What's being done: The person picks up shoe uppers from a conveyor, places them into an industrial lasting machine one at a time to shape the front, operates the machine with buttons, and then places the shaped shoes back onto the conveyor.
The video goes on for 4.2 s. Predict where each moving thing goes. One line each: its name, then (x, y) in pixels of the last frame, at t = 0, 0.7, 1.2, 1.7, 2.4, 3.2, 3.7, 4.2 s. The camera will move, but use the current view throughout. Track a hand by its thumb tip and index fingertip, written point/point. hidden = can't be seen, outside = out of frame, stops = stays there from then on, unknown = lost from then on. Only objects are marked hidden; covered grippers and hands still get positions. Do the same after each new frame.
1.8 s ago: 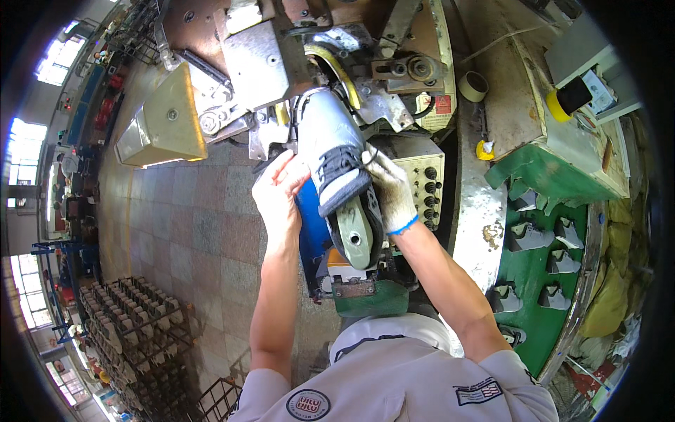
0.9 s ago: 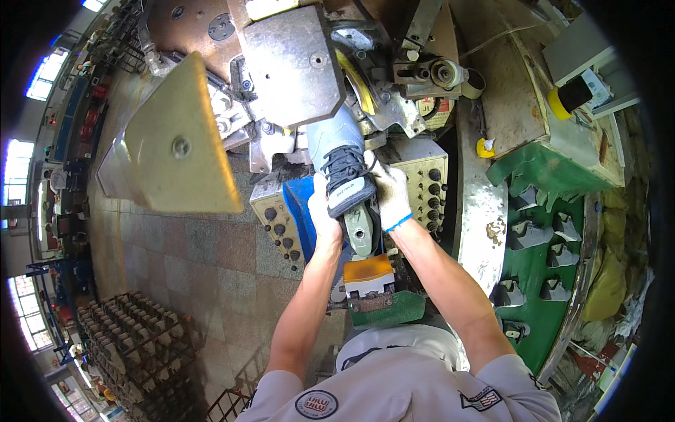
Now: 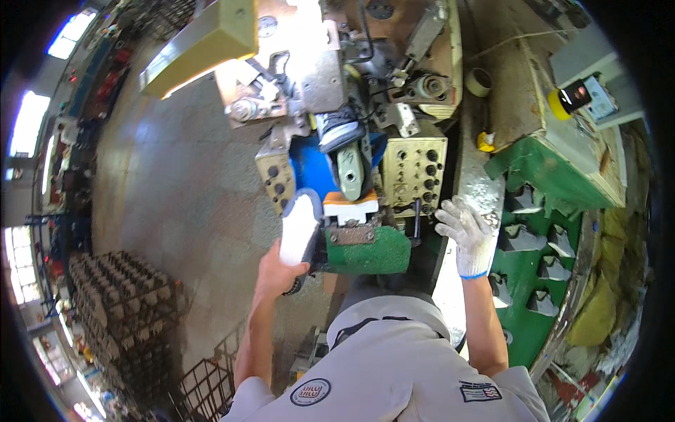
gray sneaker on a last: (299, 234) (501, 302) (494, 299) stops
gray sneaker on a last: (342, 146) (312, 121) hidden hidden (316, 255) (316, 255) (325, 259) (310, 248)
gray sneaker on a last: (542, 304) (542, 304) (540, 306) (538, 294) (395, 171) (337, 124) (346, 131) (346, 131)
left hand: (307, 265)/(290, 242) (331, 143)/(294, 127) (307, 136)/(289, 131) (288, 171)/(277, 167) (350, 143)/(349, 142) (306, 124)/(333, 128) (339, 220)/(333, 219) (316, 240)/(311, 233)
right hand: (466, 211)/(455, 198) (527, 286)/(518, 282) (532, 304)/(525, 315) (529, 305)/(527, 295) (417, 163)/(409, 153) (362, 115)/(357, 113) (425, 168)/(421, 161) (452, 205)/(443, 194)

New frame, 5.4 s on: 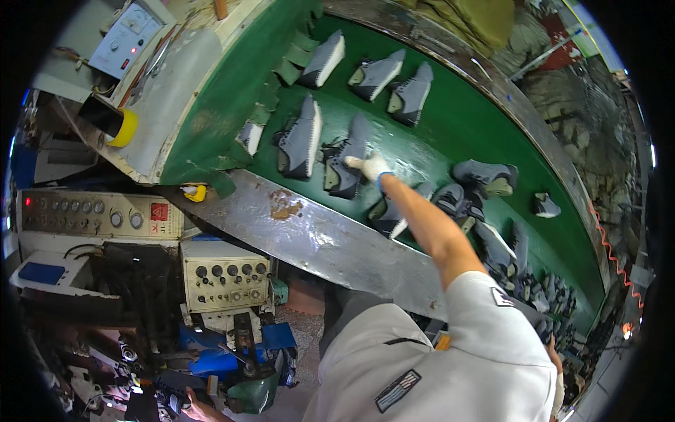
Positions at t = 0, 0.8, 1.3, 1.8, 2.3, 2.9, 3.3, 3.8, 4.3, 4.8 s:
gray sneaker on a last: (174, 399) (212, 391) (230, 371) (244, 355) (255, 342) (255, 327) (445, 182) hidden hidden hidden
gray sneaker on a last: (346, 158) (195, 383) (173, 390) (178, 379) (181, 381) (181, 381) (188, 382) (196, 383) (205, 383) (221, 394)
gray sneaker on a last: (411, 95) (411, 95) (411, 95) (411, 95) (411, 95) (411, 95) (411, 95) (390, 121) (213, 370) (176, 381)
left hand: (184, 387)/(181, 396) (183, 378)/(179, 365) (173, 384)/(169, 380) (194, 372)/(196, 362) (265, 349)/(256, 351) (212, 404)/(208, 396) (186, 389)/(185, 394) (195, 388)/(192, 390) (212, 399)/(199, 391) (177, 379)/(174, 375)
right hand: (356, 159)/(378, 155) (206, 333)/(202, 334) (168, 364)/(167, 356) (176, 350)/(178, 345) (209, 335)/(208, 318) (228, 314)/(230, 309) (418, 135)/(435, 134) (406, 131)/(387, 132) (199, 342)/(204, 349) (161, 359)/(166, 355)

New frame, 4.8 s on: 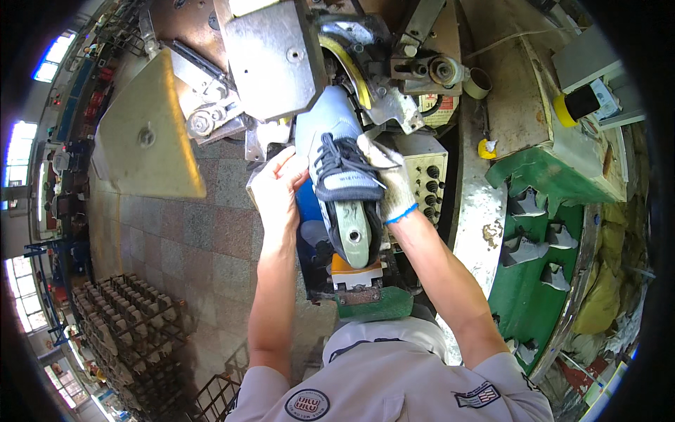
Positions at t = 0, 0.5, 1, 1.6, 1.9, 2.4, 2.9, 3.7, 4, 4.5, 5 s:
gray sneaker on a last: (314, 248) (322, 243) (326, 240) (280, 300) (479, 283) (509, 309) stops
gray sneaker on a last: (342, 177) (340, 169) (340, 186) (340, 186) (340, 186) (328, 175) (320, 154) (323, 279) (323, 279) (323, 279) (326, 285)
gray sneaker on a last: (523, 251) (523, 251) (523, 251) (523, 251) (523, 251) (522, 256) (476, 262) (337, 166) (335, 167) (341, 189) (341, 189)
left hand: (303, 161)/(299, 151) (304, 163)/(330, 164) (343, 255)/(316, 248) (302, 327)/(283, 295) (353, 253)/(348, 249) (320, 187)/(291, 174) (337, 208)/(306, 187) (302, 162)/(321, 159) (300, 159)/(331, 159) (331, 199)/(341, 201) (344, 260)/(343, 253)
right hand: (362, 140)/(354, 142) (362, 140)/(354, 142) (473, 248)/(466, 243) (441, 281)/(422, 257) (509, 257)/(495, 253) (518, 250)/(517, 254) (481, 244)/(457, 237) (362, 141)/(352, 140) (359, 144)/(347, 146) (398, 162)/(386, 156) (464, 230)/(452, 218)

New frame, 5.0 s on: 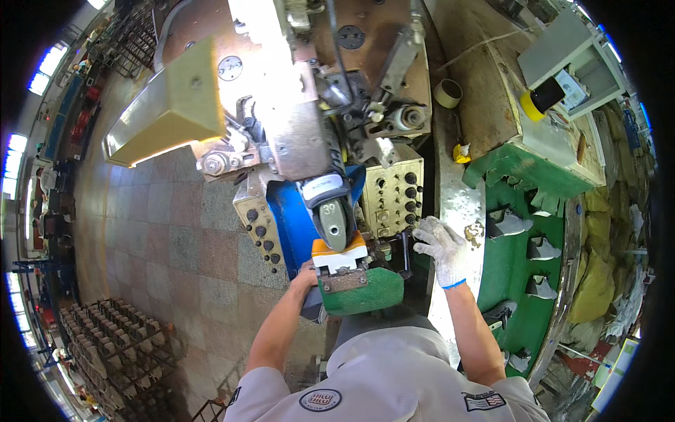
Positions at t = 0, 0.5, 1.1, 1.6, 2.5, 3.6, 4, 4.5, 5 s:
gray sneaker on a last: (313, 295) (272, 315) (509, 317) (509, 317) hidden hidden hidden hidden hidden
gray sneaker on a last: (328, 195) (328, 195) (328, 195) (328, 195) (328, 195) (324, 253) (321, 245) (317, 313) (496, 293)
gray sneaker on a last: (541, 287) (541, 287) (541, 287) (539, 290) (363, 193) (345, 188) stops
left hand: (330, 272)/(329, 265) (241, 302)/(240, 286) (321, 193)/(312, 180) (293, 211)/(292, 208) (326, 178)/(320, 167) (329, 266)/(310, 265) (332, 246)/(319, 244) (317, 307)/(300, 290) (344, 217)/(318, 203)
right hand: (444, 229)/(432, 219) (400, 284)/(389, 263) (519, 310)/(518, 322) (537, 293)/(535, 289) (391, 180)/(378, 167) (444, 217)/(432, 207) (456, 228)/(447, 220) (439, 269)/(422, 234) (507, 274)/(501, 275)

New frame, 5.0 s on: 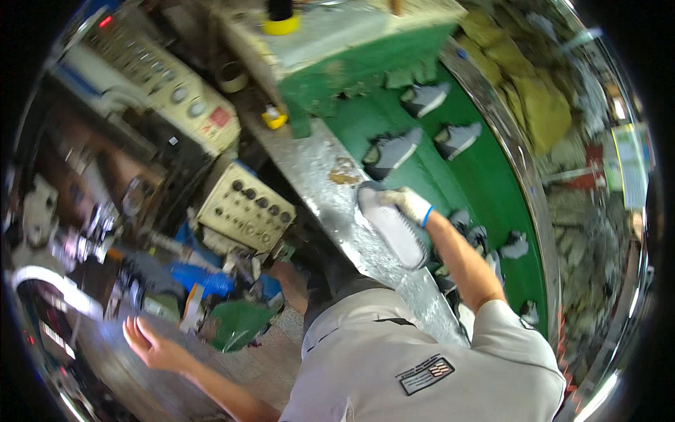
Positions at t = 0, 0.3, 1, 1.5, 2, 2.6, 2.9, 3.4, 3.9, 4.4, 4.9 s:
gray sneaker on a last: (391, 225) (448, 218) (448, 218) (448, 218) (448, 218) (448, 218) (448, 218) (448, 218) (448, 218) hidden hidden
gray sneaker on a last: (153, 287) (145, 288) (169, 311) (188, 327) (207, 312) (224, 299) (231, 294) (219, 352) (391, 208) (430, 212) (430, 212)
gray sneaker on a last: (392, 153) (392, 160) (246, 242) (159, 284) (153, 276) (157, 278) (160, 287) (160, 287) (160, 287) (177, 285) (191, 283)
gray sneaker on a last: (457, 139) (457, 139) (457, 139) (457, 139) (457, 139) (457, 139) (457, 139) (457, 139) (457, 139) (471, 154) (356, 181)
left hand: (142, 316)/(131, 316) (153, 288)/(150, 299) (193, 269)/(193, 257) (149, 294)/(145, 288) (148, 282)/(160, 268) (157, 281)/(167, 263) (231, 300)/(225, 308) (220, 363)/(209, 353) (157, 321)/(153, 318) (153, 290)/(157, 294) (191, 326)/(187, 324)
right hand: (381, 201)/(380, 203) (400, 168)/(409, 176) (270, 225)/(255, 225) (168, 262)/(164, 253) (161, 251)/(161, 252) (166, 242)/(168, 247) (241, 227)/(237, 219) (240, 257)/(233, 253) (391, 175)/(383, 179) (457, 150)/(464, 159) (359, 187)/(343, 183)

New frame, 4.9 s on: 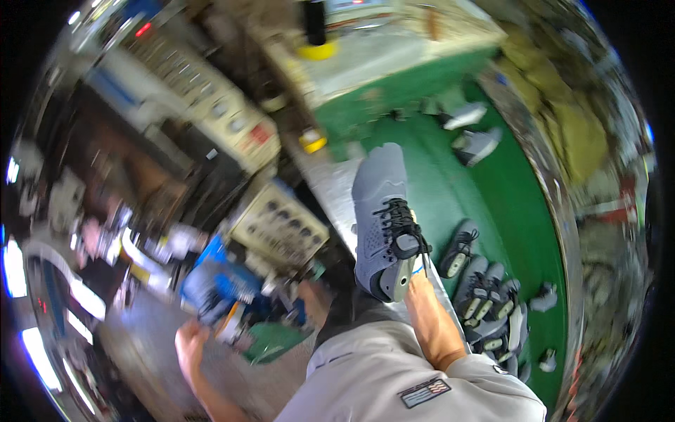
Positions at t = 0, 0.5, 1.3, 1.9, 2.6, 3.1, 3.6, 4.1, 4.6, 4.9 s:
gray sneaker on a last: (211, 290) (216, 334) hidden hidden (261, 303) (255, 325) (450, 229) stops
gray sneaker on a last: (386, 222) (186, 306) (155, 294) (159, 295) (162, 313) stops
gray sneaker on a last: (477, 146) (477, 146) (477, 146) (477, 146) (477, 146) (477, 146) (477, 146) (475, 162) (279, 275) (226, 300)
left hand: (204, 328)/(201, 325) (194, 297)/(187, 287) (174, 287)/(188, 278) (188, 284)/(199, 274) (260, 317)/(253, 314) (209, 349)/(218, 338) (192, 292)/(171, 293) (186, 318)/(174, 314) (237, 272)/(239, 261) (202, 303)/(197, 296)
right hand: (390, 224)/(375, 216) (215, 277)/(214, 266) (189, 264)/(187, 264) (194, 255)/(196, 264) (284, 252)/(284, 244) (210, 307)/(203, 294) (473, 195)/(484, 199) (479, 169)/(470, 166) (297, 256)/(281, 254) (227, 282)/(225, 270)

